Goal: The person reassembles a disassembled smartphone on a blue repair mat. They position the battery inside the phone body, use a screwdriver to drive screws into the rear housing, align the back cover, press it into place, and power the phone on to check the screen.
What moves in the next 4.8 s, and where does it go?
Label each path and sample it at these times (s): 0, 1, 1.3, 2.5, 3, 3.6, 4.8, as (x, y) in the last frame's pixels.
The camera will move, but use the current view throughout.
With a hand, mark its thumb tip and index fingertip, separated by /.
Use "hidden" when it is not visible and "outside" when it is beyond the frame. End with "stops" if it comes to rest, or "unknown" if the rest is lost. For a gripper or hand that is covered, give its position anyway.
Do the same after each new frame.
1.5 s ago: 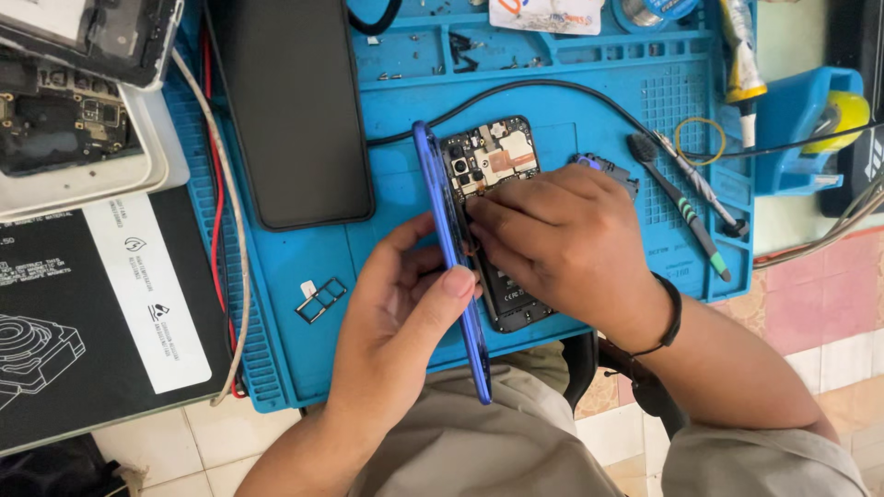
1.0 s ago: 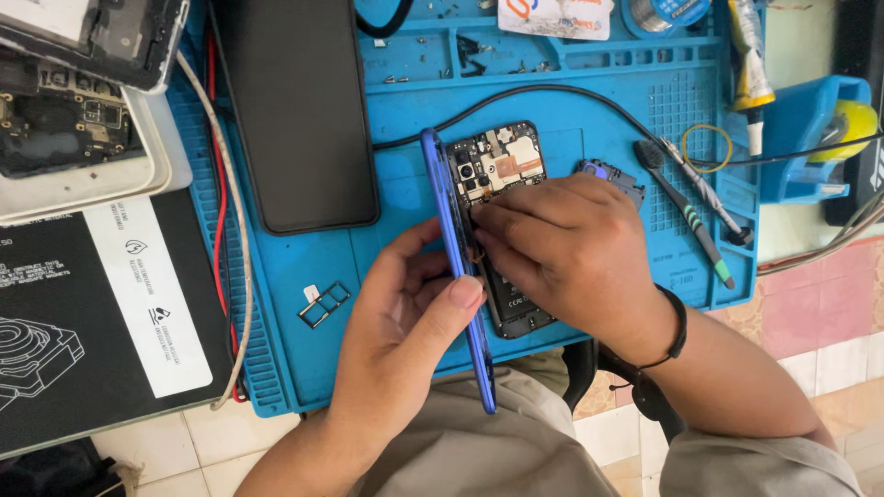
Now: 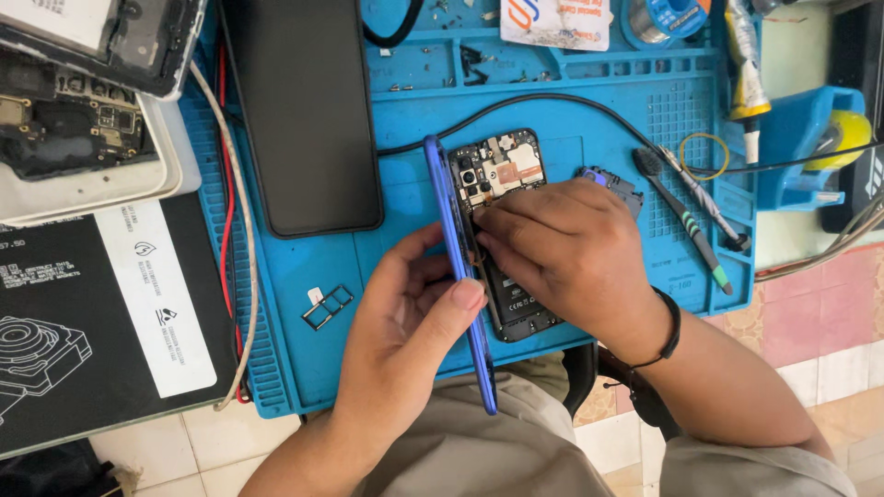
blue phone back cover: (461, 273) (459, 254) (457, 253) (465, 252) (467, 255) (462, 256) (459, 253)
black motherboard cover with blue camera lens: (612, 191) (612, 191) (612, 191) (612, 191) (605, 192) (494, 159) (490, 158)
left hand: (465, 280)/(449, 220) (464, 264)/(450, 217) (458, 263)/(447, 218) (473, 268)/(455, 215) stops
right hand: (488, 238)/(486, 217) (491, 235)/(485, 200) (492, 242)/(488, 206) (622, 228)/(622, 178) (625, 232)/(655, 184) (521, 148)/(516, 121) (509, 152)/(531, 112)

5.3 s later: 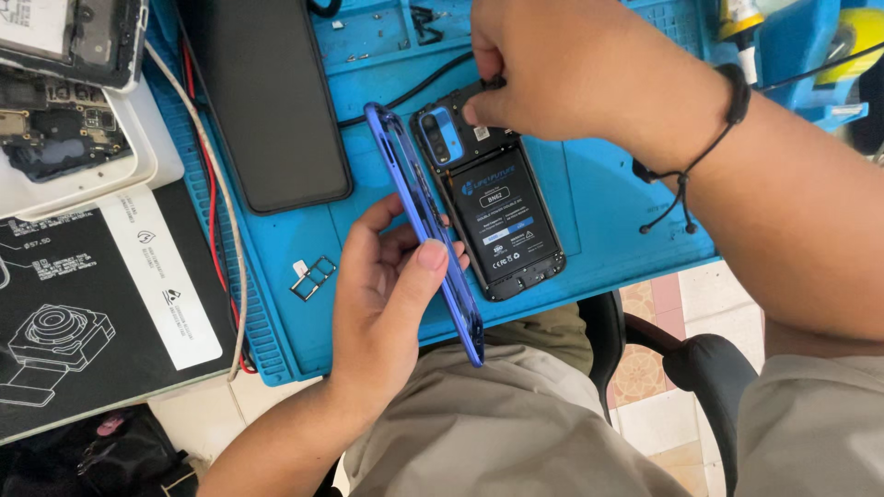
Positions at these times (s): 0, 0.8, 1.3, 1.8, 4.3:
blue phone back cover: (425, 233) (429, 234) (426, 231) (425, 232) (407, 231)
left hand: (433, 250)/(417, 196) (433, 250)/(420, 198) (421, 241)/(410, 194) (449, 241)/(423, 178) outside/(522, 399)
right hand: (481, 116)/(504, 73) (483, 122)/(509, 82) (484, 128)/(487, 81) (561, 222)/(582, 178) unknown

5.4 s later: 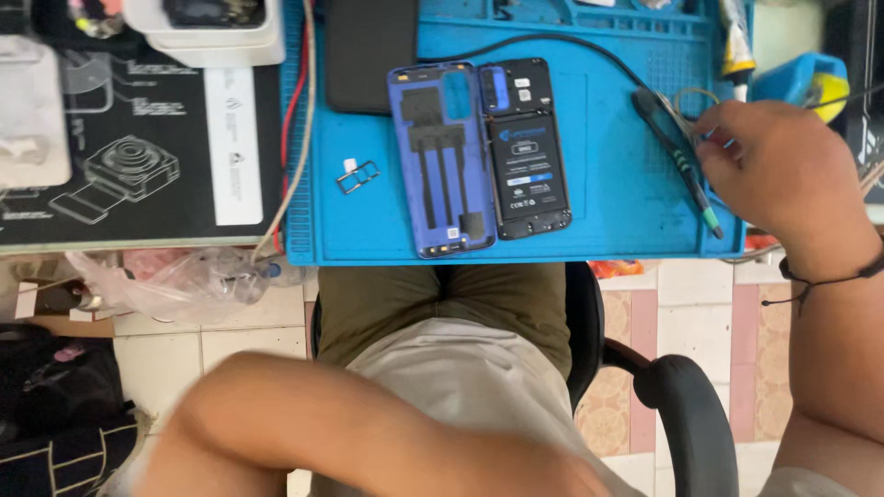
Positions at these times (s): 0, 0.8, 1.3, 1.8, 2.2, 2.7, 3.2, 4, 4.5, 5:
silver precision screwdriver: (695, 134) (675, 179) (595, 165) (617, 138) (627, 130) (642, 117) stops
left hand: outside (414, 339)/(396, 312) unknown
right hand: (703, 148)/(703, 131) (687, 191)/(683, 175) (612, 176)/(613, 165) (621, 159)/(635, 153) (549, 106)/(545, 73) (529, 102)/(509, 41) (529, 104)/(511, 50) (524, 106)/(506, 43) (529, 114)/(501, 54) (542, 88)/(528, 43)

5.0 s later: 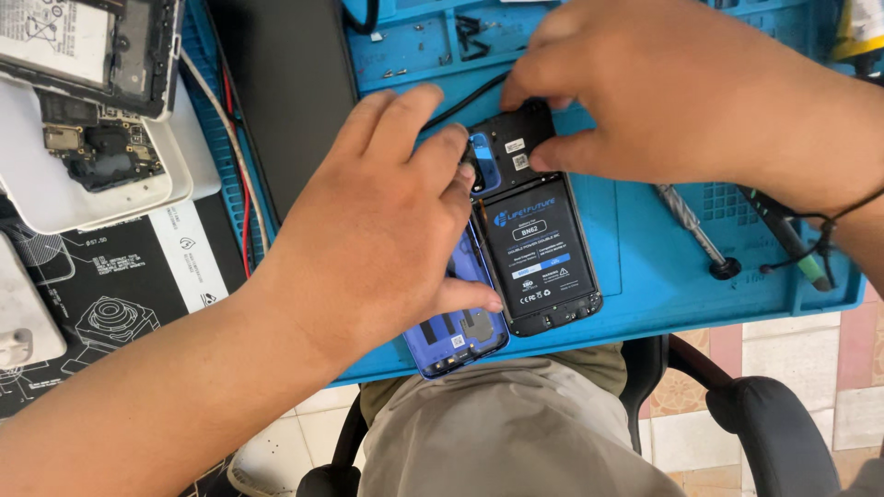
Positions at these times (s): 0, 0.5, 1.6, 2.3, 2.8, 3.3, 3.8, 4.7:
silver precision screwdriver: (687, 218) (687, 218) (687, 218) (687, 218) (687, 218) (687, 218) (687, 218) (694, 253)
left hand: (483, 310)/(445, 178) (484, 309)/(447, 184) (510, 306)/(493, 168) (503, 285)/(485, 167) (513, 308)/(485, 165) (513, 286)/(486, 164) (484, 186)/(502, 165) (497, 224)/(501, 193)
right hand: (546, 163)/(520, 101) (551, 183)/(518, 125) (542, 176)/(536, 114) (521, 198)/(485, 126) (525, 190)/(492, 123) (558, 167)/(541, 108) (558, 160)/(561, 92) (689, 259)/(695, 233)

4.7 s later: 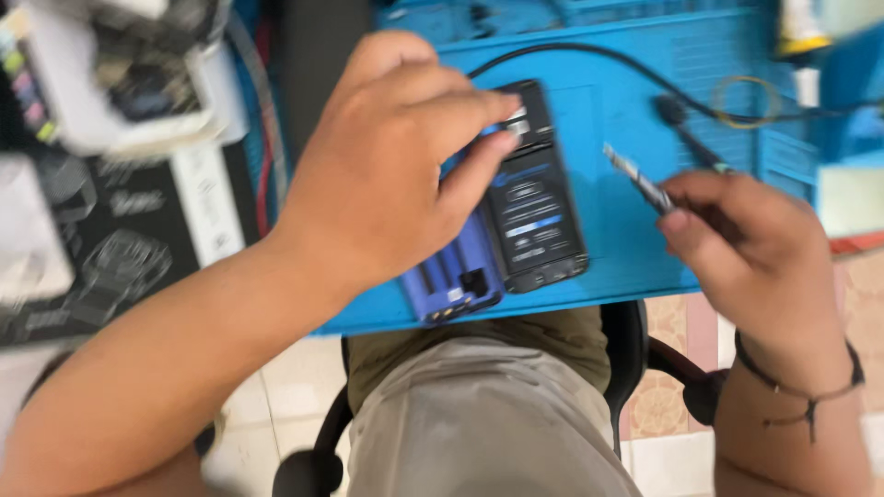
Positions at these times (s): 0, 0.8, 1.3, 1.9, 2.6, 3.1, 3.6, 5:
silver precision screwdriver: (663, 204) (458, 336) (533, 346) (569, 365) (719, 170) (652, 122) (596, 123) (571, 121)
left hand: (498, 144)/(503, 110) (389, 368)/(372, 332) (443, 356)/(431, 341) (489, 382)/(482, 366) (565, 245)/(527, 131) (554, 266)/(517, 139) (531, 268)/(495, 166) (508, 272)/(495, 145)
right hand: (659, 217)/(665, 194) (529, 333)/(528, 309) (572, 357)/(581, 329) (607, 364)/(597, 336) (738, 186)/(747, 140) (663, 130)/(660, 110) (629, 125)/(615, 107) (574, 126)/(623, 83)

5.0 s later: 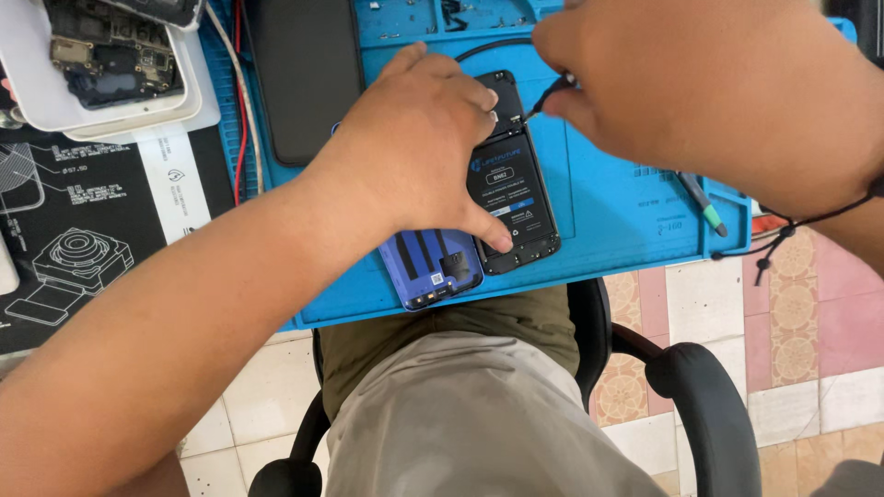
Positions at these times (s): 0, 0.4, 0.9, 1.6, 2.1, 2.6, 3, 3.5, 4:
silver precision screwdriver: (557, 90) (542, 89) (529, 100) (523, 98) (513, 103) (512, 101) (507, 102) (513, 99) (498, 94)
left hand: (495, 248)/(476, 129) (480, 232)/(485, 118) (478, 231)/(485, 122) (477, 227)/(478, 126) (453, 100)/(466, 84) (459, 115)/(461, 85) (460, 119)/(464, 86) (463, 120)/(466, 85) (467, 115)/(463, 86)
right hand: (553, 103)/(596, 62) (542, 116)/(564, 83) (537, 129)/(545, 91) (525, 126)/(538, 89) (521, 115)/(528, 74) (504, 116)/(526, 74) (507, 129)/(534, 76) (513, 117)/(542, 80) (485, 119)/(497, 88)

